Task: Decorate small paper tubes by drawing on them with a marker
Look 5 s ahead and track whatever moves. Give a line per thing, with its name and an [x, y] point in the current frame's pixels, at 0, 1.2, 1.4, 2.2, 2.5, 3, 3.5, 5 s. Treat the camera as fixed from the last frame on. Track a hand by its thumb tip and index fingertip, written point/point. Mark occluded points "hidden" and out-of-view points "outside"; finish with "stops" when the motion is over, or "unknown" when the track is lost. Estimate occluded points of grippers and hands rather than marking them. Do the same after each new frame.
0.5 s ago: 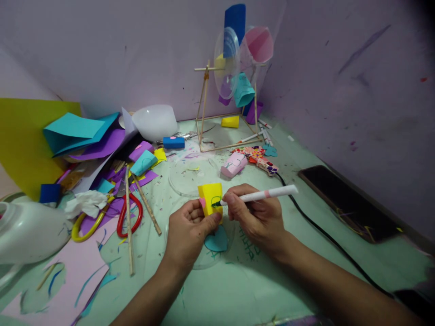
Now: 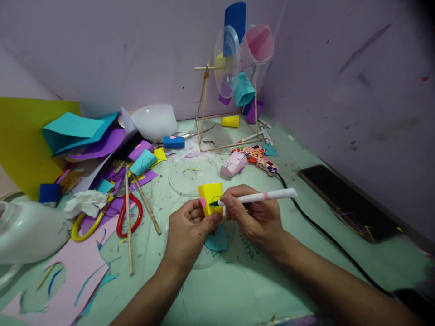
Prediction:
white marker with green tip: [256, 197] [258, 194] [258, 193] [258, 193] [260, 193] [260, 192] [261, 191] [263, 189]
right hand: [226, 199]/[223, 206] [228, 196]/[224, 201] [228, 193]/[224, 199] [229, 194]/[225, 199] [229, 193]/[225, 196] [229, 192]/[226, 196] [231, 191]/[227, 195] [232, 189]/[229, 195]

